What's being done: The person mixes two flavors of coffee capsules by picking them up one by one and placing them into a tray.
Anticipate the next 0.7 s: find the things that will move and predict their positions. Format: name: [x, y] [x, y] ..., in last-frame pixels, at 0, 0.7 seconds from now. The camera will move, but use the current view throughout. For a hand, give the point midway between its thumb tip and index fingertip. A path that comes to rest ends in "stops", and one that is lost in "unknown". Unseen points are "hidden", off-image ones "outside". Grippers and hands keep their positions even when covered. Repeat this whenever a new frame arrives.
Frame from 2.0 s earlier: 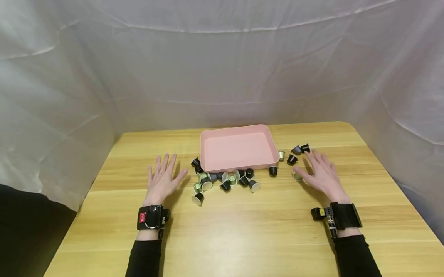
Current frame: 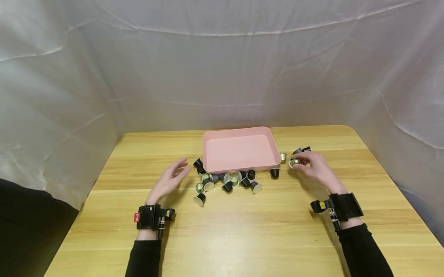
green coffee capsule: [294, 163] [278, 153]
right hand: [291, 164] [275, 152]

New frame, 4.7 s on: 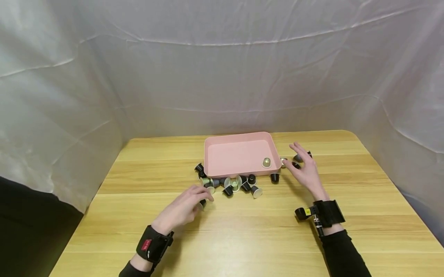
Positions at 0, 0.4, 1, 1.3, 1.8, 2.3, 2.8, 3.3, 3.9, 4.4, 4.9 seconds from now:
black coffee capsule: [203, 203] [203, 204] [203, 204] [202, 206] [201, 207] [200, 208] [202, 206] [204, 193] [208, 176] [211, 166] [214, 169]
left hand: [200, 203] [202, 204] [203, 205] [203, 206] [199, 208] [202, 211] [204, 209] [206, 195] [210, 176] [212, 165] [211, 161]

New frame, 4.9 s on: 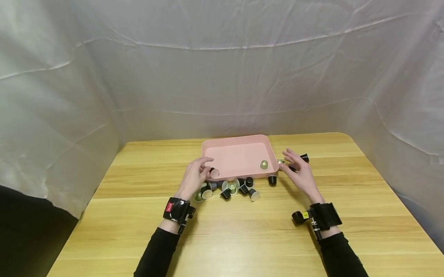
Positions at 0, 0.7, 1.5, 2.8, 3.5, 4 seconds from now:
black coffee capsule: [272, 181] [272, 181] [272, 181] [272, 183] [268, 167] [262, 158]
left hand: [209, 164] [197, 163] [195, 165] [195, 166] [195, 168] [195, 169]
right hand: [280, 160] [285, 157] [275, 175] [268, 186] [262, 167] [255, 158]

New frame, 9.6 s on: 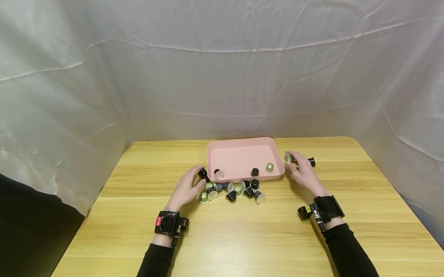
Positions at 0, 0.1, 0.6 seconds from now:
green coffee capsule: [288, 158] [287, 158] [277, 159]
right hand: [284, 157] [283, 156] [271, 157]

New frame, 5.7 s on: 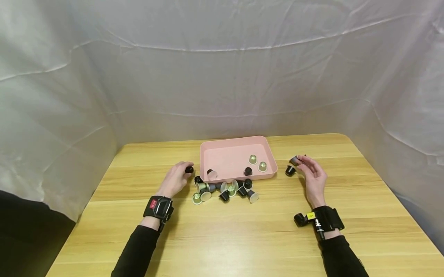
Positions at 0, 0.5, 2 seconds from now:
black coffee capsule: [189, 169] [190, 160] [214, 159]
left hand: [188, 170] [191, 161] [214, 158]

